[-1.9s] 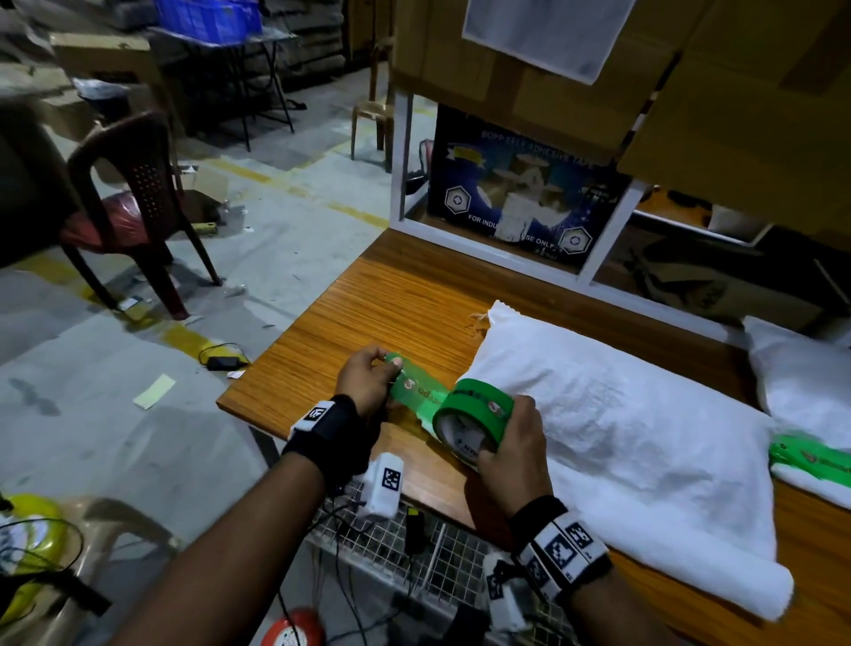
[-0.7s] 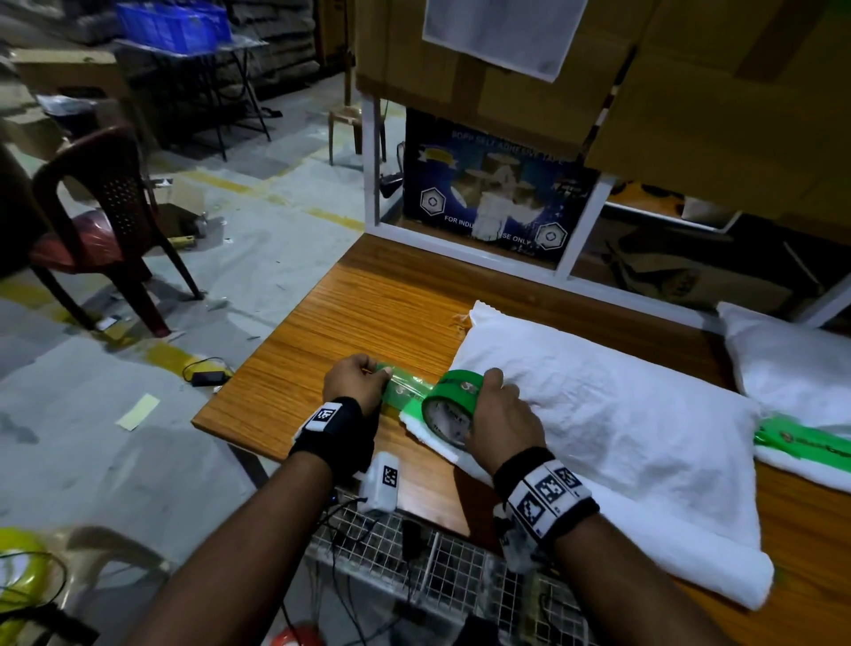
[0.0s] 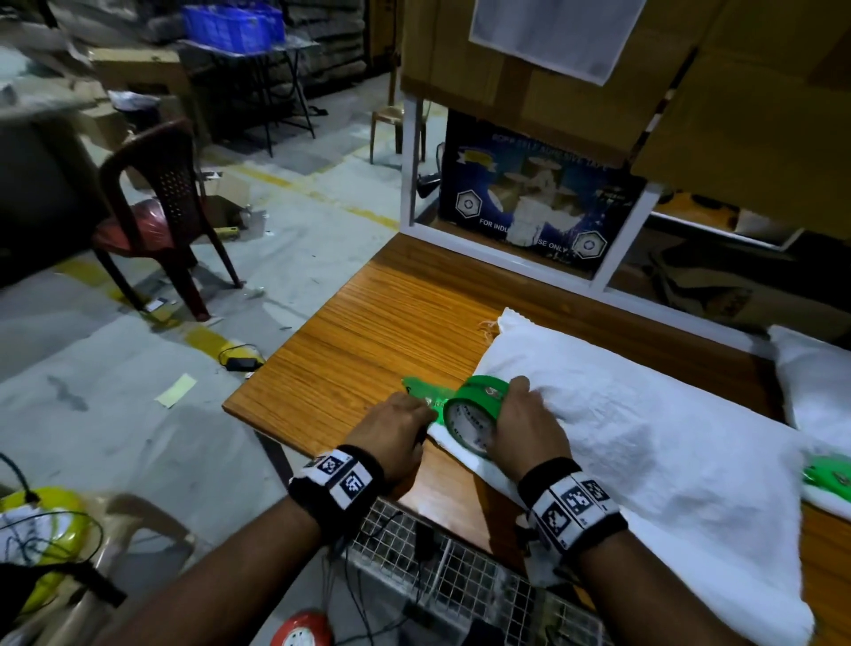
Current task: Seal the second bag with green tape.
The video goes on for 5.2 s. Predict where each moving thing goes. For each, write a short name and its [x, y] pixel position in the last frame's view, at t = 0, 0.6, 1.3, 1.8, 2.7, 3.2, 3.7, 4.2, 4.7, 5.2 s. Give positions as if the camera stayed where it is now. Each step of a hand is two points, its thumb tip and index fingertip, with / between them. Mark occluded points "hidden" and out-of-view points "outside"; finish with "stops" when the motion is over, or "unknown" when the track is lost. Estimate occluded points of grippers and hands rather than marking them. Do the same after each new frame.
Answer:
green tape roll: [476, 414] [486, 418] [504, 424] [504, 427] [502, 430] [506, 434] [539, 451] [566, 464] [543, 456] [605, 487]
left hand: [416, 435]/[434, 411] [432, 445]/[441, 414] [446, 418]/[451, 415] [443, 404]/[450, 415] [468, 414]/[454, 419] [465, 415]/[448, 422] [459, 423]/[447, 426] [452, 427]/[436, 429] [478, 485]/[463, 419] [470, 487]/[459, 426]
right hand: [488, 429]/[510, 398] [497, 442]/[523, 408] [512, 449]/[538, 417] [518, 453]/[536, 419] [507, 461]/[532, 426] [518, 470]/[537, 437] [553, 474]/[572, 445] [590, 490]/[597, 447] [567, 485]/[570, 438] [607, 519]/[621, 462]

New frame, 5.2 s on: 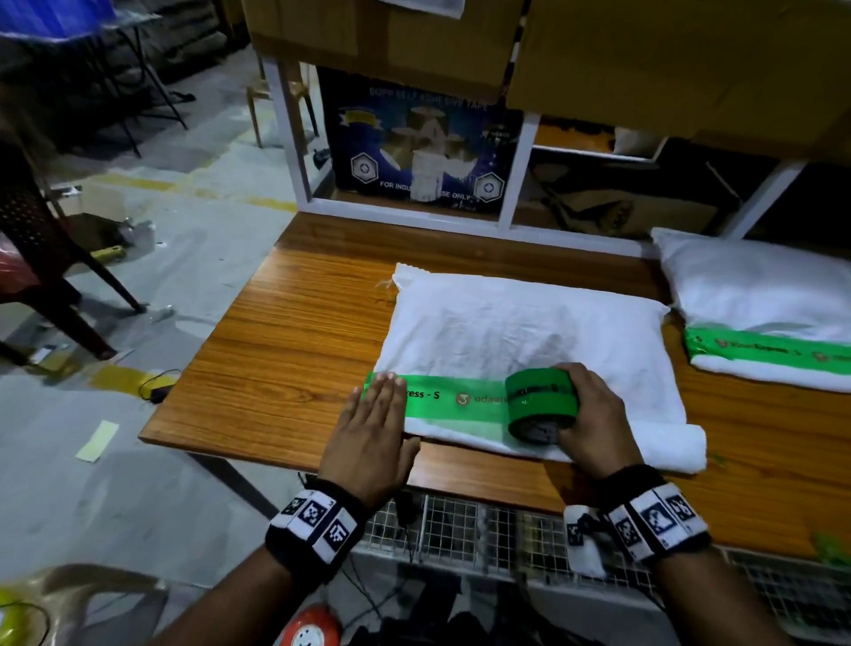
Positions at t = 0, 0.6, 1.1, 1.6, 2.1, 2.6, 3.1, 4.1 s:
green tape roll: [540, 404] [561, 408] [585, 415] [607, 415] [612, 417] [621, 416] [649, 420] [680, 424]
left hand: [421, 440]/[399, 387] [467, 444]/[423, 384] [494, 459]/[452, 396] [530, 469]/[492, 406] [482, 418]/[481, 396] [509, 431]/[501, 390] [559, 472]/[518, 409] [624, 474]/[592, 411]
right hand: [548, 431]/[548, 378] [588, 437]/[580, 377] [614, 437]/[607, 385] [620, 434]/[615, 378] [624, 435]/[618, 384] [629, 444]/[635, 374] [676, 446]/[670, 392] [707, 448]/[700, 390]

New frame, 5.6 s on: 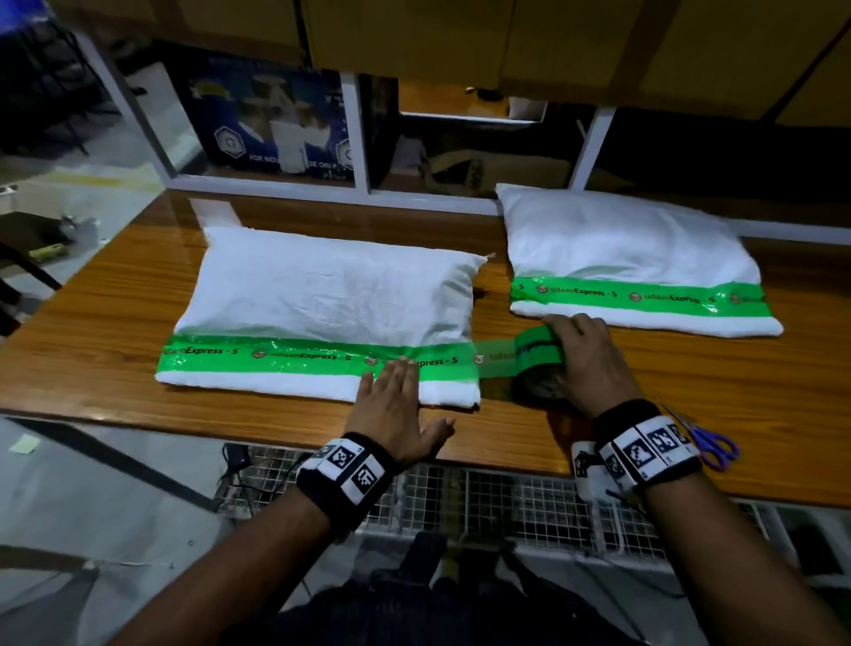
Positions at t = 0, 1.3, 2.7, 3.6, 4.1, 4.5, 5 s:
green tape roll: [540, 364] [556, 360] [468, 412] [242, 127] [220, 339] [208, 352] [238, 353]
white woven bag: [330, 314] [330, 314] [341, 309] [311, 209] [286, 314] stops
left hand: [448, 413]/[413, 358] [497, 407]/[486, 354] [438, 321]/[453, 314] [135, 133]/[162, 111] [106, 377]/[112, 349] [180, 403]/[181, 359] [165, 396]/[155, 355]
right hand: [552, 384]/[549, 326] [563, 384]/[540, 342] [468, 414]/[492, 394] [241, 134]/[238, 34] [227, 365]/[222, 314] [221, 378]/[211, 315] [254, 382]/[248, 330]

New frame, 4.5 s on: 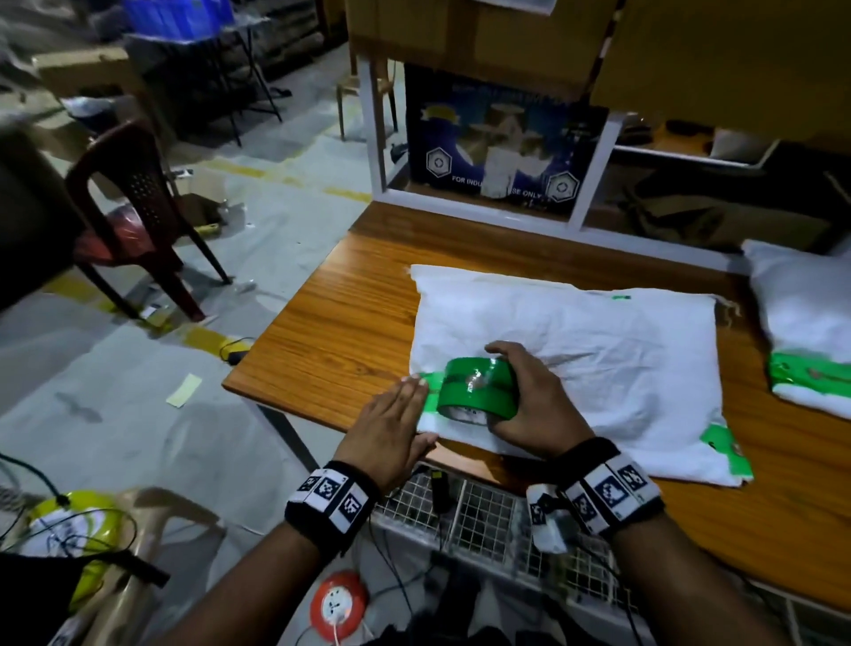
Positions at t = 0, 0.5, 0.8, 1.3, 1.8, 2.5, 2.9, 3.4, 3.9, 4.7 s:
green tape roll: [477, 390] [500, 395] [504, 395] [541, 401] [578, 408] [607, 416] [643, 421] [664, 424] [715, 429] [758, 427]
left hand: [435, 432]/[423, 383] [430, 426]/[406, 377] [442, 439]/[422, 384] [471, 441]/[447, 385] [515, 452]/[487, 395] [555, 468]/[524, 402] [599, 477]/[564, 408] [642, 486]/[602, 411] [674, 489]/[636, 415] [710, 483]/[658, 413]
right hand: [487, 419]/[485, 353] [513, 428]/[515, 373] [507, 423]/[523, 376] [546, 426]/[556, 384] [599, 432]/[595, 377] [622, 444]/[628, 384] [650, 447]/[662, 388] [687, 447]/[682, 391] [724, 458]/[727, 391] [773, 452]/[776, 388]

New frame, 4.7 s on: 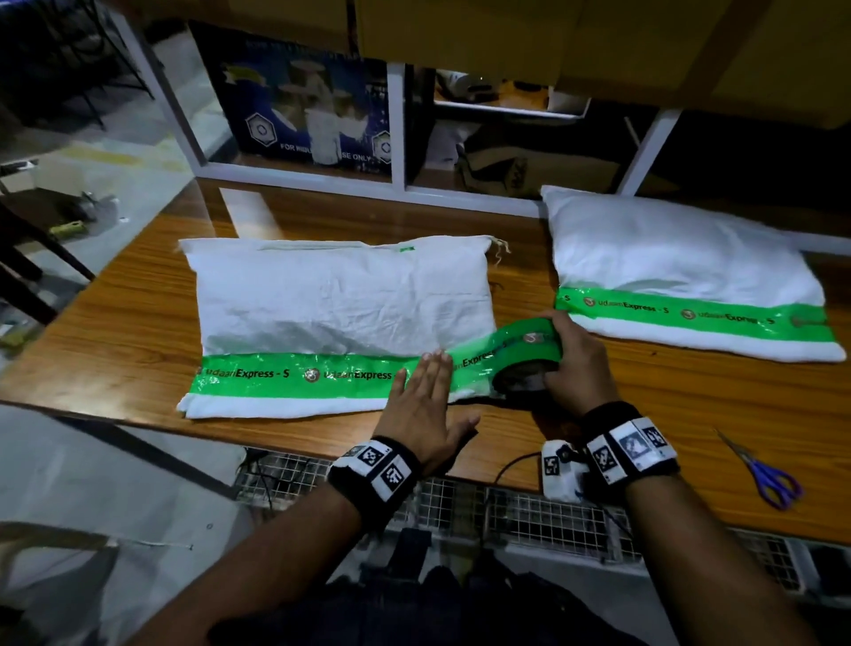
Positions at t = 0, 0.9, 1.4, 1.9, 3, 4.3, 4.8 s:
green tape roll: [525, 356] [570, 369] [574, 372] [574, 391] [626, 405] [619, 406] [619, 406]
left hand: [473, 412]/[445, 356] [466, 419]/[444, 360] [498, 432]/[475, 370] [504, 443]/[479, 375] [483, 461]/[465, 385] [582, 464]/[544, 380] [576, 483]/[561, 392]
right hand: [538, 376]/[536, 318] [566, 385]/[568, 328] [601, 384]/[585, 332] [600, 415]/[588, 349] [628, 439]/[614, 358] [638, 446]/[670, 355] [776, 506]/[786, 492]

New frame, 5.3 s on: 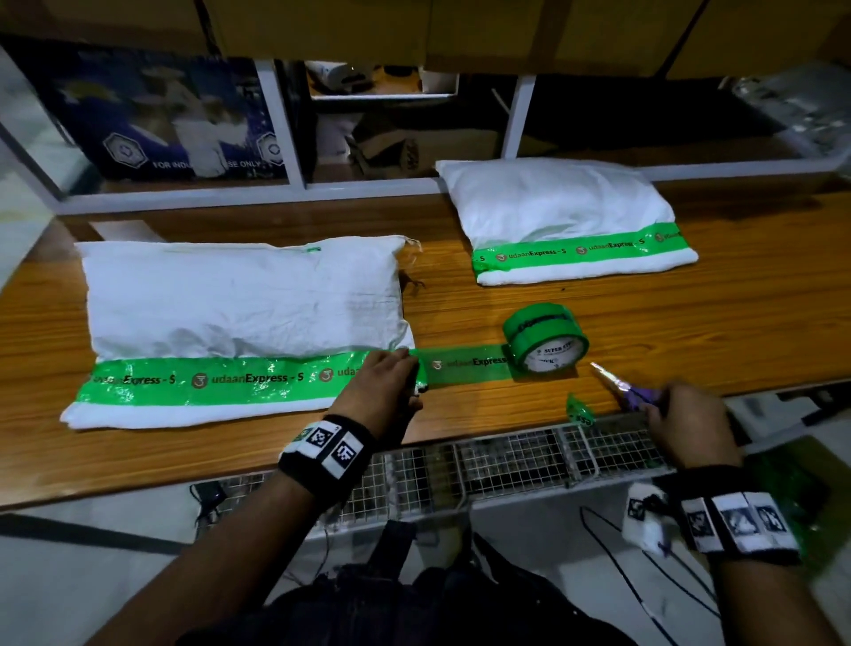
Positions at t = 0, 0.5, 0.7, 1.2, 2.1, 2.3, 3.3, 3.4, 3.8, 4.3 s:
blue-handled scissors: [628, 390] [606, 421] [522, 430] [472, 396] [467, 375] [465, 371] [611, 361] [608, 354] [615, 354] [619, 356]
left hand: [418, 407]/[414, 374] [399, 416]/[404, 385] [403, 410]/[407, 381] [409, 393]/[412, 362] [408, 407]/[411, 375] [409, 406]/[413, 373] [402, 409]/[402, 377] [400, 411]/[402, 380] [414, 417]/[405, 382] [417, 433]/[407, 402]
right hand: [651, 410]/[661, 410] [607, 446]/[618, 448] [514, 427]/[515, 464] [474, 384]/[470, 428] [465, 365]/[467, 399] [457, 367]/[465, 391] [630, 385]/[634, 388] [631, 386]/[630, 380] [635, 388]/[637, 384] [446, 433]/[431, 384]

